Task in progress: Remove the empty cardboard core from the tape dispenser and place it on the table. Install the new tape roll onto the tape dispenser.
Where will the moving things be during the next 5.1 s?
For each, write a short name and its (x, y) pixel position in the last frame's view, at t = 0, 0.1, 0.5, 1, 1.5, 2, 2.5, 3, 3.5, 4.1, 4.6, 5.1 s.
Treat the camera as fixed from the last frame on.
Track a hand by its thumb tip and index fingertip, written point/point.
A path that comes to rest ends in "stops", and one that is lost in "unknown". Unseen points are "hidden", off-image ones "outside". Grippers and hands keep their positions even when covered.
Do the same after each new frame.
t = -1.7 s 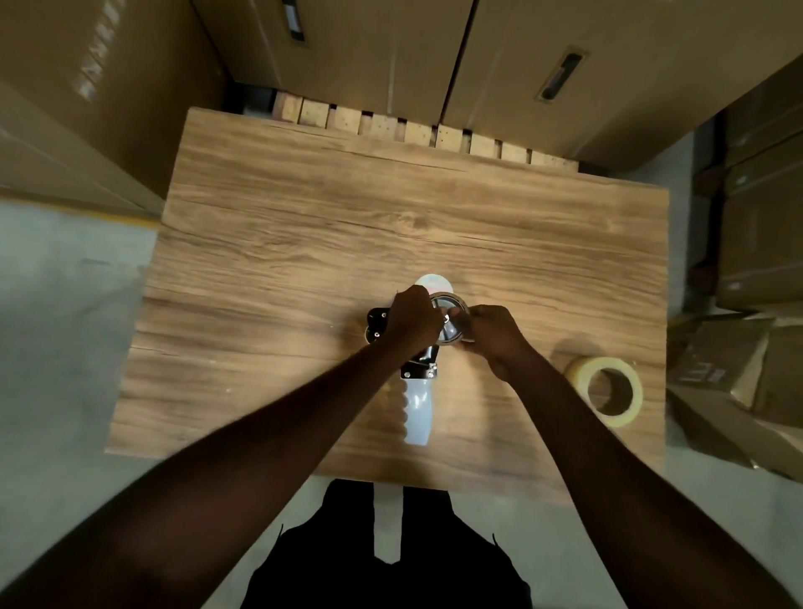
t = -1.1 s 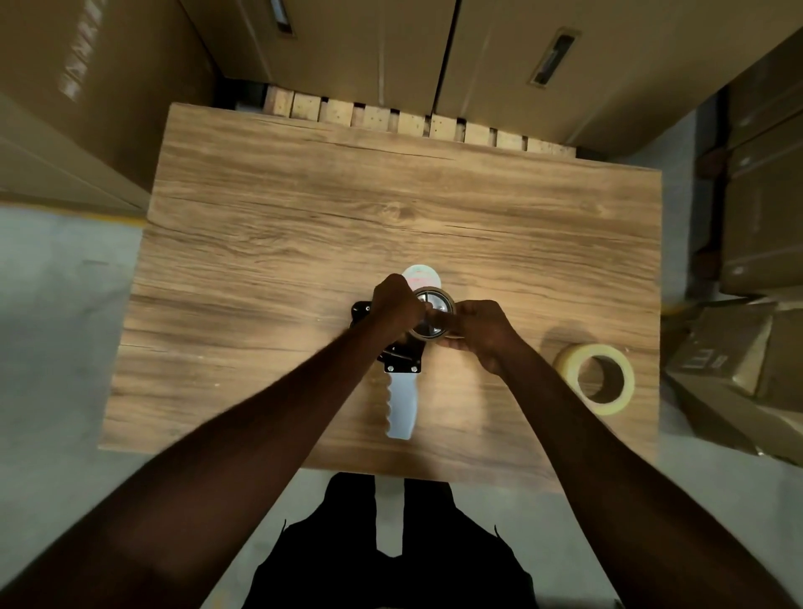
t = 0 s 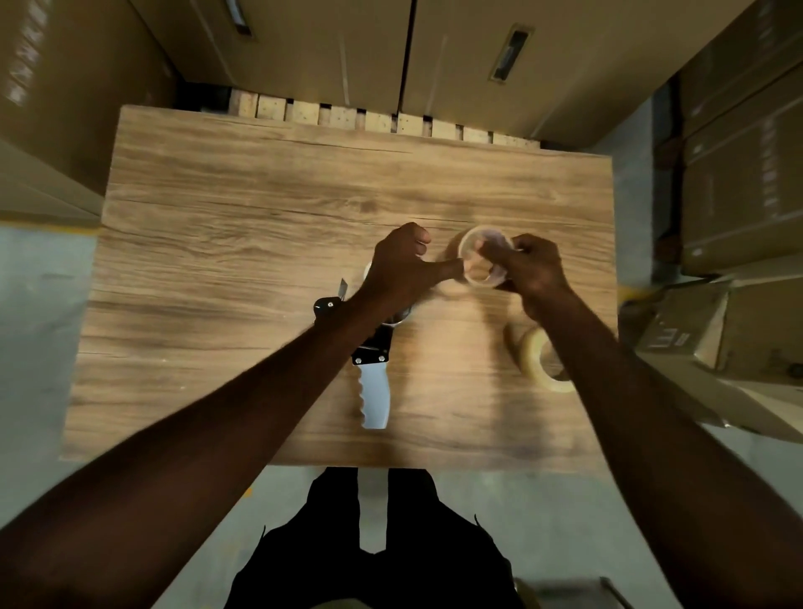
black tape dispenser with grey handle: (373, 347) (373, 347) (373, 347) (373, 347) (373, 347) (373, 347) (373, 347) (368, 348) (367, 350) (360, 350) (360, 325) (360, 325)
empty cardboard tape core: (486, 255) (510, 246) (522, 250) stops
yellowish clear tape roll: (550, 358) (550, 358) (550, 358) (560, 353) (547, 354) (469, 293) (381, 295) (385, 301) stops
left hand: (466, 263)/(430, 244) (475, 269)/(445, 251) (493, 351)/(476, 333) (524, 384)/(511, 356) (505, 361)/(507, 364) (429, 317)/(430, 316) (349, 330)/(354, 334) (356, 335)/(361, 341) (356, 325)/(358, 326) (346, 324)/(345, 324) (346, 315)/(345, 310) (347, 321)/(344, 304)
right hand: (476, 248)/(499, 255) (503, 239)/(533, 245) (509, 249)/(530, 265) (544, 378)/(584, 327) (532, 393)/(570, 333) (446, 341)/(468, 269) (368, 340)/(386, 254) (379, 350)/(388, 260) (378, 354)/(391, 265) (370, 358)/(372, 347) (367, 410)/(345, 355) (360, 389)/(347, 349)

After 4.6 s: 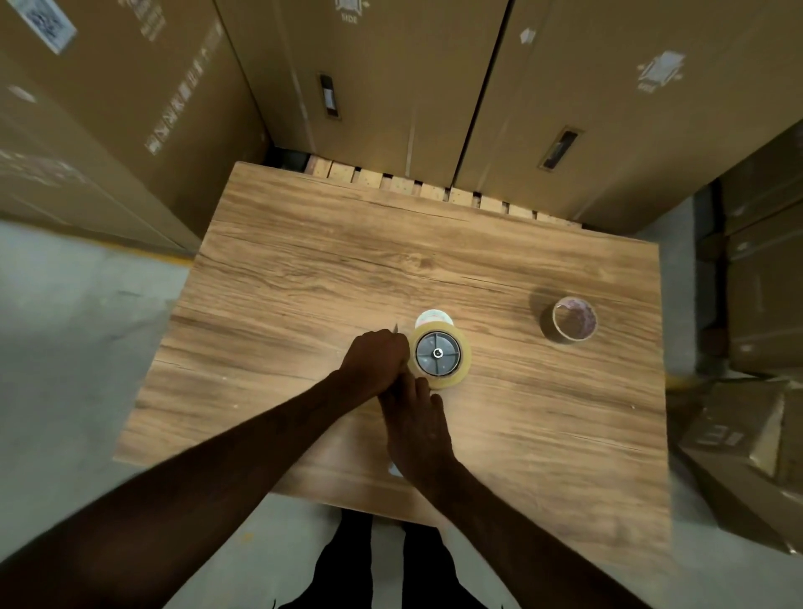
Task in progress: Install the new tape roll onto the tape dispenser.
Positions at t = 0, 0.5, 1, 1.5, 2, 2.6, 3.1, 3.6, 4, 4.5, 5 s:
black tape dispenser with grey handle: (412, 369) (411, 369) (399, 378) (408, 393) (409, 392) (396, 393) (388, 394) (399, 398) stops
yellowish clear tape roll: (438, 353) (438, 353) (438, 353) (433, 353) (434, 354) (431, 360) (426, 362) (427, 354) stops
left hand: (399, 358)/(398, 354) (400, 364)/(397, 348) (398, 370)/(397, 360) (398, 372)/(393, 373) (389, 379)/(384, 382) (359, 392)/(353, 398) (348, 388)/(358, 375) (350, 404)/(350, 397) (343, 408)/(342, 402) (334, 405)/(335, 402) (331, 406)/(336, 406)
right hand: (407, 455)/(392, 397) (402, 432)/(394, 392) (396, 430)/(382, 401) (399, 417)/(438, 340) (399, 422)/(441, 353) (395, 424)/(436, 345) (367, 412)/(421, 368) (401, 406)/(430, 368) (398, 412)/(439, 364) (388, 410)/(437, 361) (385, 414)/(439, 362)

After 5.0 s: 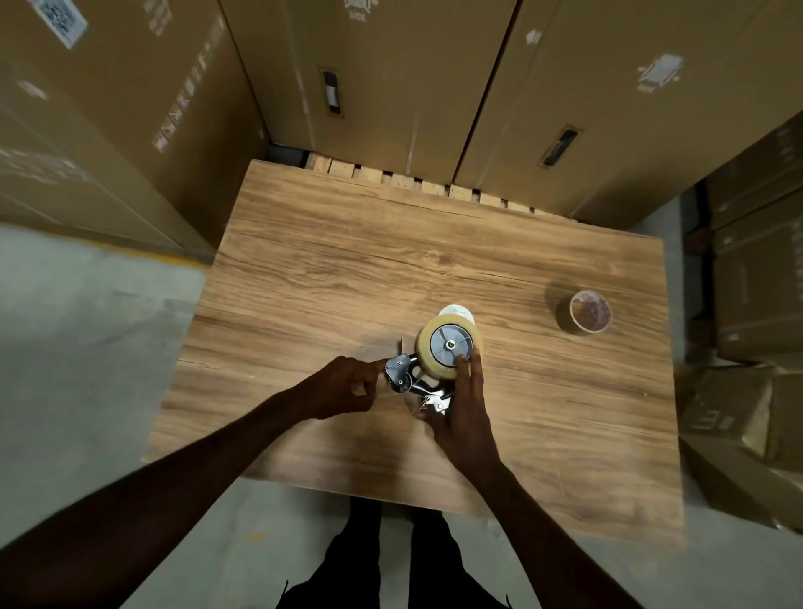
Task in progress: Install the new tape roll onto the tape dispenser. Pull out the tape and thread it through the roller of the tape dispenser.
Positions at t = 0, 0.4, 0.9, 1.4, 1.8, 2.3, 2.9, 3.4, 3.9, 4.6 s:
black tape dispenser with grey handle: (428, 390) (437, 380) (475, 331) (488, 335) (493, 351) (579, 367) (629, 397) (603, 418) (561, 458) (524, 479)
yellowish clear tape roll: (449, 347) (457, 341) (498, 293) (512, 296) (515, 311) (643, 333) (717, 365) (693, 393) (617, 434) (548, 443)
left hand: (364, 401)/(370, 400) (381, 379)/(380, 376) (437, 299)/(436, 304) (417, 263)/(410, 254) (423, 285)/(424, 284) (458, 317)/(481, 300) (467, 357)/(489, 336) (475, 329)/(466, 321) (485, 360)/(476, 343) (463, 383)/(466, 380)
right hand: (417, 407)/(467, 355) (423, 397)/(465, 372) (465, 353)/(489, 339) (483, 349)/(498, 350) (485, 353)/(480, 383) (524, 393)/(544, 377) (564, 433)/(619, 398) (560, 445)/(598, 417) (549, 494)/(570, 469) (532, 513)/(545, 470)

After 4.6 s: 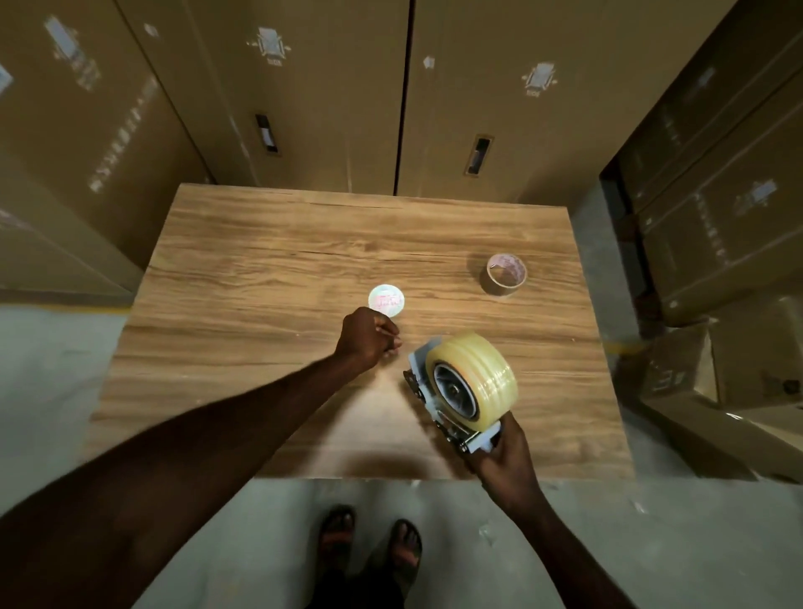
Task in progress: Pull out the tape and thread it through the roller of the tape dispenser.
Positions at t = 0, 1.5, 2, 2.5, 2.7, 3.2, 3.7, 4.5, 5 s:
black tape dispenser with grey handle: (450, 416) (436, 437) (473, 511) (498, 552) (516, 581) (510, 569) (525, 583) (514, 506) (451, 447)
yellowish clear tape roll: (472, 380) (445, 399) (484, 486) (511, 535) (536, 564) (524, 550) (550, 550) (546, 466) (483, 397)
left hand: (391, 345)/(393, 341) (404, 362)/(394, 355) (405, 360)/(393, 353) (405, 362)/(395, 354) (406, 362)/(396, 355) (407, 362)/(396, 356) (406, 362)/(396, 357) (425, 370)/(413, 364) (427, 369)/(429, 375)
right hand: (459, 443)/(472, 406) (450, 464)/(455, 425) (491, 543)/(497, 489) (518, 594)/(527, 536) outside/(544, 561) outside/(537, 554) outside/(541, 590) (517, 543)/(533, 520) (453, 483)/(466, 449)

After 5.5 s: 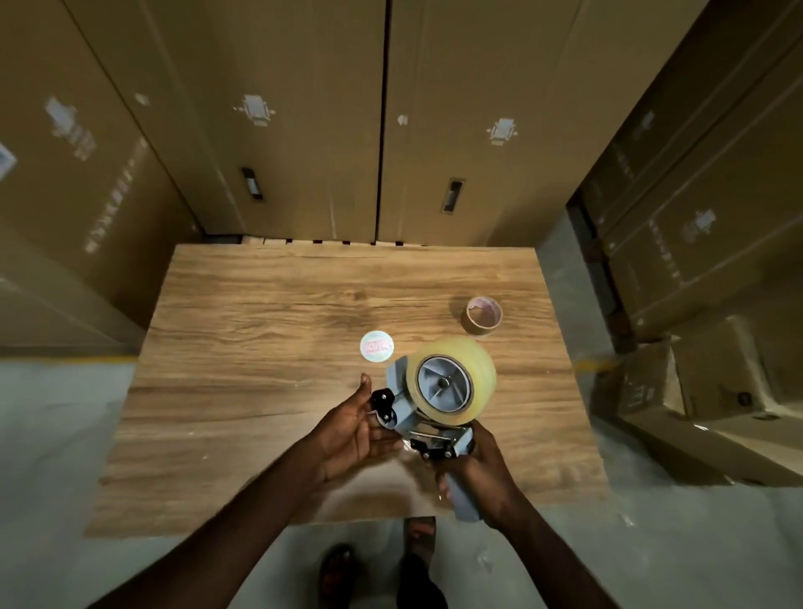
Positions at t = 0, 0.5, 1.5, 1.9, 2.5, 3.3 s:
black tape dispenser with grey handle: (425, 429) (457, 394) (494, 380) (490, 379) (457, 389) (440, 399)
yellowish clear tape roll: (450, 380) (476, 344) (525, 347) (515, 347) (472, 357) (457, 362)
left hand: (370, 377)/(401, 402) (418, 404)/(419, 401) (467, 374)/(439, 348) (457, 371)/(442, 345) (409, 413)/(400, 387) (406, 420)/(383, 397)
right hand: (427, 467)/(432, 428) (455, 430)/(453, 404) (481, 409)/(478, 414) (483, 411)/(478, 416) (456, 412)/(456, 421) (433, 418)/(454, 424)

